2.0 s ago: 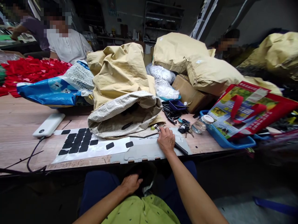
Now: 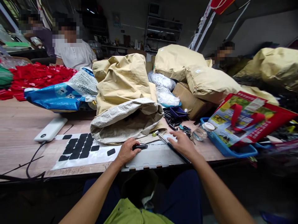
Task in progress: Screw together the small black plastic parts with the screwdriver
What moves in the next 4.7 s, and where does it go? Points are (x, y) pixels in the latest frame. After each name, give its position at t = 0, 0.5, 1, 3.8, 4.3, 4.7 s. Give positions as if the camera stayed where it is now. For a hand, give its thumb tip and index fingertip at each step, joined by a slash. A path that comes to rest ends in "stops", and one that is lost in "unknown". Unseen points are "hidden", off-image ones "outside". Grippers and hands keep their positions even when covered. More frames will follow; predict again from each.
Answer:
small mallet with yellow tip and black handle: (171, 146) (157, 153) (150, 158) (173, 146) stops
right hand: (169, 135)/(170, 131) (159, 155)/(155, 147) (152, 160)/(147, 149) (167, 142)/(166, 135) stops

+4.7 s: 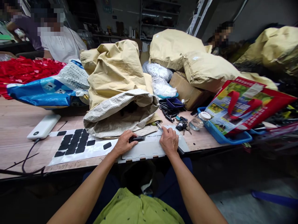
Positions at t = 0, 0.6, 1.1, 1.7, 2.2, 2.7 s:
small mallet with yellow tip and black handle: (169, 137) (149, 148) (148, 150) (166, 137) stops
small black plastic part: (137, 139) (136, 139) (135, 139) (136, 139) (143, 184) hidden
left hand: (137, 140)/(137, 137) (136, 141)/(138, 138) (136, 141)/(137, 138) (137, 140)/(137, 138) (145, 184)/(141, 187) (138, 167)/(136, 175)
right hand: (163, 133)/(163, 127) (150, 147)/(146, 139) (149, 150)/(145, 141) (160, 131)/(159, 126) stops

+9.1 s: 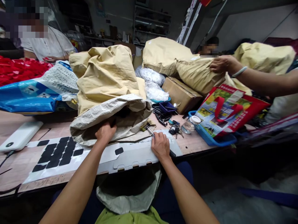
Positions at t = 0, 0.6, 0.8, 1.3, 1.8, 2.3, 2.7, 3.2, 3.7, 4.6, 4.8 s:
small mallet with yellow tip and black handle: (160, 142) (160, 142) (159, 142) (159, 142) (159, 142) (162, 140) (139, 158) (139, 159) (164, 140) stops
left hand: (116, 125)/(113, 124) (129, 150)/(128, 146) (128, 150)/(128, 146) (128, 150)/(128, 146) (128, 150)/(128, 147) (127, 151)/(127, 147) (127, 151)/(127, 148) (127, 151)/(126, 148) (126, 151)/(126, 148) (128, 148)/(127, 147) (130, 159)/(131, 156)
right hand: (153, 138)/(154, 134) (153, 138)/(154, 134) (153, 138)/(154, 135) (153, 138)/(154, 134) (153, 138)/(154, 134) (159, 137)/(158, 136) (138, 158)/(136, 148) (138, 160)/(134, 148) (161, 136)/(160, 131) (157, 133)/(157, 132) (156, 133)/(157, 132)

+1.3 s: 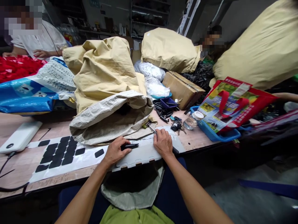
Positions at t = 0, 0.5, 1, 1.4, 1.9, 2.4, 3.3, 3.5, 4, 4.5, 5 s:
small mallet with yellow tip and black handle: (162, 139) (162, 139) (164, 137) (142, 156) (142, 157) (167, 138) (165, 136) stops
left hand: (130, 148)/(130, 144) (131, 148)/(130, 145) (130, 149)/(129, 145) (129, 149)/(129, 146) (129, 149)/(129, 146) (129, 149)/(128, 146) (130, 147)/(129, 146) (133, 157)/(134, 154) (136, 196)/(140, 183) (119, 116)/(120, 109) (125, 130)/(126, 127)
right hand: (155, 135)/(156, 131) (155, 136)/(156, 131) (161, 135)/(160, 133) (142, 157)/(138, 147) (141, 158)/(137, 146) (163, 134)/(162, 128) (159, 130)/(159, 129) stops

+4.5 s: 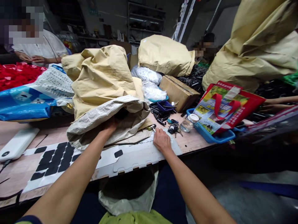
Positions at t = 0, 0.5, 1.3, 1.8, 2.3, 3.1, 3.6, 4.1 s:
small mallet with yellow tip and black handle: (161, 140) (161, 139) (161, 140) (157, 142) (136, 160) (160, 145) stops
small black plastic part: hidden (120, 132) (127, 151) (127, 151) (125, 150) (127, 151) (127, 151) (138, 191)
left hand: (116, 120)/(117, 113) (122, 134)/(123, 131) (128, 152)/(128, 148) (129, 153)/(128, 149) (129, 153)/(128, 150) (128, 153)/(127, 150) (130, 152)/(128, 150) (138, 191)/(139, 188)
right hand: (156, 133)/(156, 132) (156, 133)/(156, 132) (155, 133)/(156, 132) (154, 138)/(153, 137) (134, 156)/(132, 150) (152, 137)/(150, 133) stops

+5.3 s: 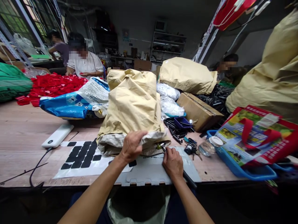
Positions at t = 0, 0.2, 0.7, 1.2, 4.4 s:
left hand: (139, 143)/(147, 134) (138, 118)/(143, 109) (131, 92)/(135, 84) (142, 152)/(144, 145) unknown
right hand: (166, 153)/(166, 149) (166, 152)/(166, 150) (166, 153)/(166, 150) (167, 153)/(166, 150) (137, 87)/(137, 85)

